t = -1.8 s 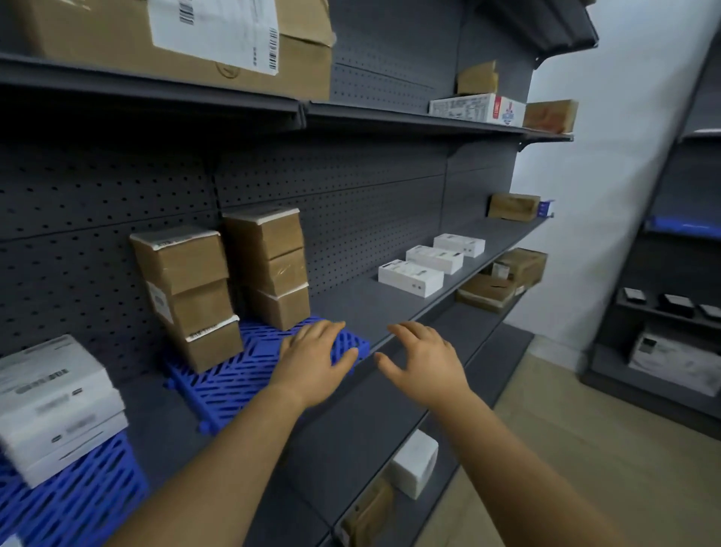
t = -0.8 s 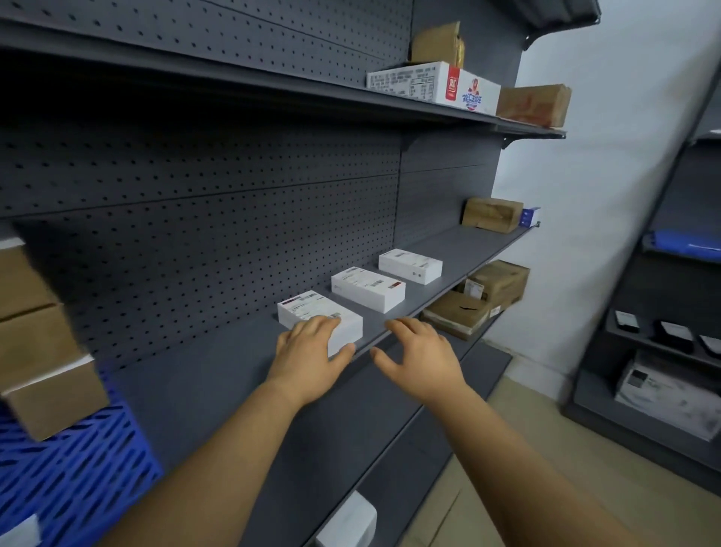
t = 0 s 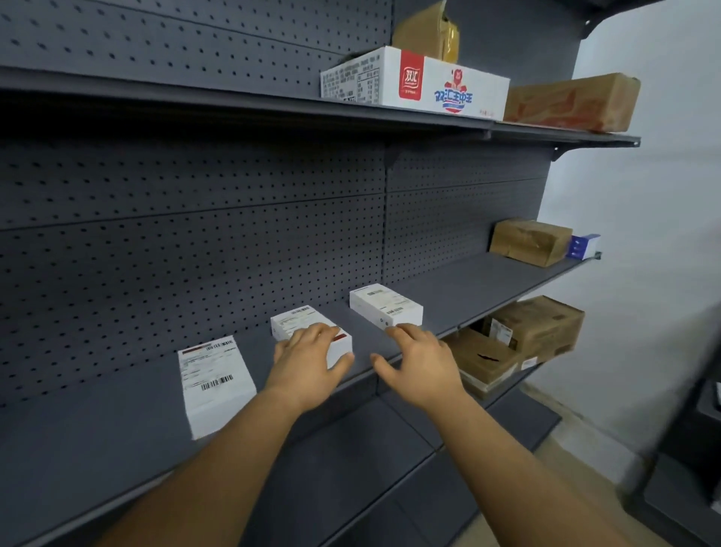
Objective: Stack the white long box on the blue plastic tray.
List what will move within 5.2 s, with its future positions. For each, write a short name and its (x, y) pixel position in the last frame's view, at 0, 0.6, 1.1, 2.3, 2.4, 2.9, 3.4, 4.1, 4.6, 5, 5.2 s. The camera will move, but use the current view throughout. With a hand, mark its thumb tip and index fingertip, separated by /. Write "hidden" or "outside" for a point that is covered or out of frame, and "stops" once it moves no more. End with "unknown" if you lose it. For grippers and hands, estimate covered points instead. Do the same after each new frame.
white long box with red mark: (309, 330) (308, 327) (309, 327) (307, 323) (298, 323) (227, 347) (73, 413) outside outside hidden hidden
white long box: (385, 306) (382, 305) (378, 306) (363, 306) (354, 306) (301, 319) (219, 357) (94, 368) outside outside outside
left hand: (350, 349)/(340, 323) (357, 326)/(330, 321) (355, 329)/(331, 324) (352, 323)/(333, 318) (345, 323)/(326, 317) (278, 351)/(255, 342) (109, 438)/(89, 410) outside unknown
right hand: (375, 354)/(389, 327) (384, 318)/(390, 303) (383, 319)/(384, 303) (381, 316)/(376, 305) (373, 317)/(368, 305) (317, 342)/(314, 321) (188, 411)/(206, 372) outside/(29, 392) outside unknown

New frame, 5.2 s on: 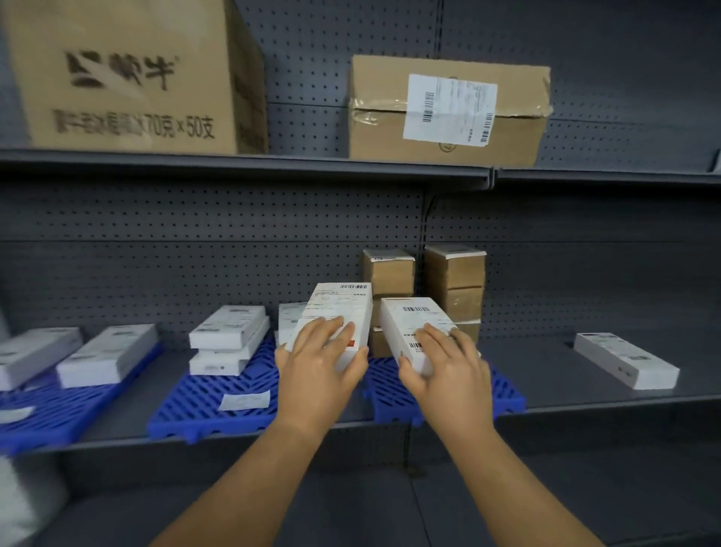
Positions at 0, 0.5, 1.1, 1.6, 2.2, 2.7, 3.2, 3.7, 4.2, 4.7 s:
white long box with red mark: (335, 320) (236, 336) (85, 341) (24, 334) (5, 334) (35, 337) (35, 337) (35, 337) (35, 337) hidden
white long box: (420, 332) (324, 339) (151, 343) (91, 339) (78, 330) (106, 334) (106, 334) (106, 334) (106, 334) hidden
left hand: (361, 349)/(352, 331) (236, 366)/(235, 349) (14, 372)/(41, 354) outside outside outside/(0, 324) outside outside/(26, 336) (163, 412)/(191, 373) (382, 413)/(396, 382)
right hand: (406, 359)/(419, 336) (293, 372)/(315, 345) (72, 377)/(120, 350) (18, 367)/(57, 344) (7, 350)/(48, 334) (37, 342)/(77, 328) outside/(24, 338) outside/(63, 354) (184, 423)/(233, 389) (389, 431)/(427, 409)

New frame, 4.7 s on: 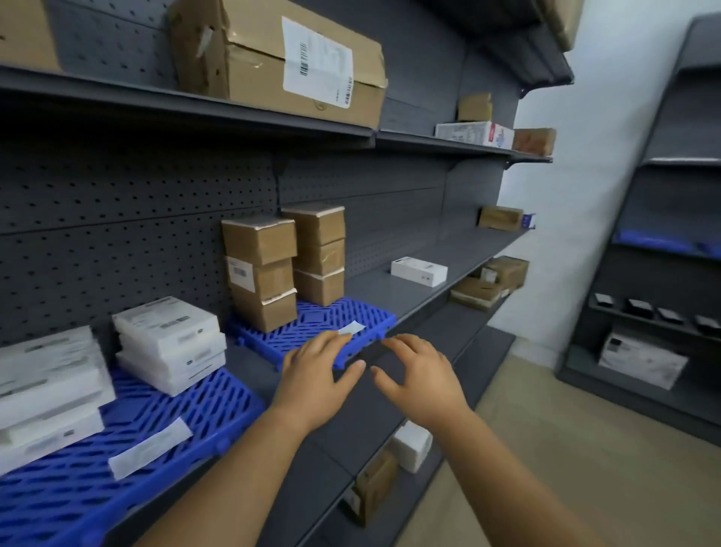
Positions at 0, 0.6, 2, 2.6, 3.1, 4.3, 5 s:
white long box: (419, 271) (419, 271) (420, 265) (425, 263) (430, 273) (342, 345) outside
left hand: (360, 358)/(349, 330) (451, 316)/(440, 299) (427, 270)/(414, 264) (435, 270)/(421, 263) (430, 280)/(416, 269) (339, 415)/(306, 377) outside
right hand: (373, 367)/(382, 339) (461, 319)/(462, 303) (427, 276)/(421, 264) (436, 271)/(430, 264) (438, 286)/(436, 275) (354, 391)/(357, 354) outside

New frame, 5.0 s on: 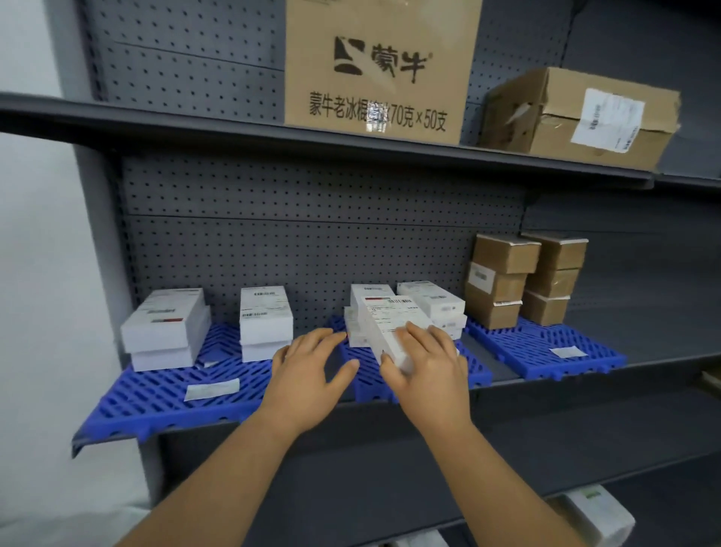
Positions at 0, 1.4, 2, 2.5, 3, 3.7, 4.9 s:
white long box: (399, 327) (266, 288) (261, 292) stops
left hand: (354, 357)/(345, 328) (204, 287)/(214, 271) (332, 306)/(330, 286) (500, 326)/(490, 304) (596, 314)/(582, 298) (621, 306)/(602, 291) (575, 285)/(573, 260)
right hand: (387, 357)/(398, 335) (242, 287)/(269, 270) (340, 323)/(355, 296) (514, 334)/(522, 313) (602, 320)/(611, 306) (626, 310)/(623, 296) (592, 284)/(588, 266)

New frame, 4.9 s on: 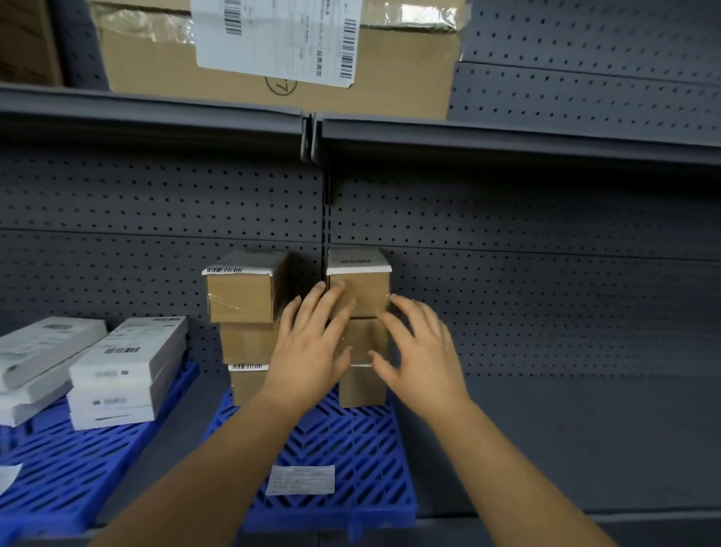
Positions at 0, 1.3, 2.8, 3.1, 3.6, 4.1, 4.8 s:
left hand: (348, 350)/(349, 304) (348, 381)/(357, 318) (235, 383)/(241, 320) (235, 382)/(243, 319) (203, 395)/(205, 341) (119, 420)/(128, 364) (82, 415)/(99, 347)
right hand: (372, 353)/(380, 316) (380, 375)/(375, 314) (269, 379)/(256, 318) (270, 377)/(257, 319) (225, 394)/(229, 343) (149, 414)/(162, 367) (120, 418)/(126, 356)

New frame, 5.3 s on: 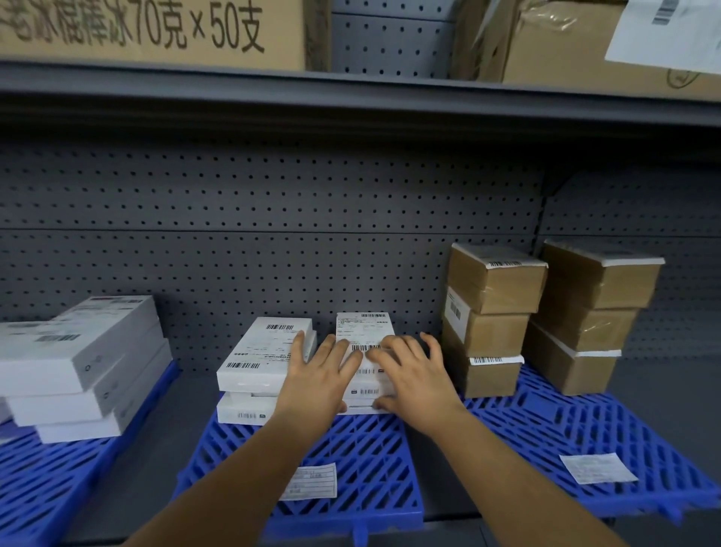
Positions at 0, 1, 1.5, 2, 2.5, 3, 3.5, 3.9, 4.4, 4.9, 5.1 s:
left hand: (349, 391)/(358, 337) (357, 388)/(348, 356) (358, 393)/(364, 334) (299, 401)/(282, 352) (247, 398)/(247, 362) (242, 402)/(249, 361) (251, 411)/(257, 358) (247, 412)/(254, 358) (240, 413)/(251, 354) (240, 415)/(250, 352) (242, 415)/(247, 346)
right hand: (375, 407)/(372, 353) (382, 378)/(387, 348) (382, 416)/(382, 348) (304, 404)/(310, 344) (257, 398)/(286, 342) (270, 407)/(268, 358) (300, 399)/(278, 352) (289, 401)/(275, 350) (279, 403)/(272, 352) (281, 402)/(276, 351) (263, 404)/(264, 344)

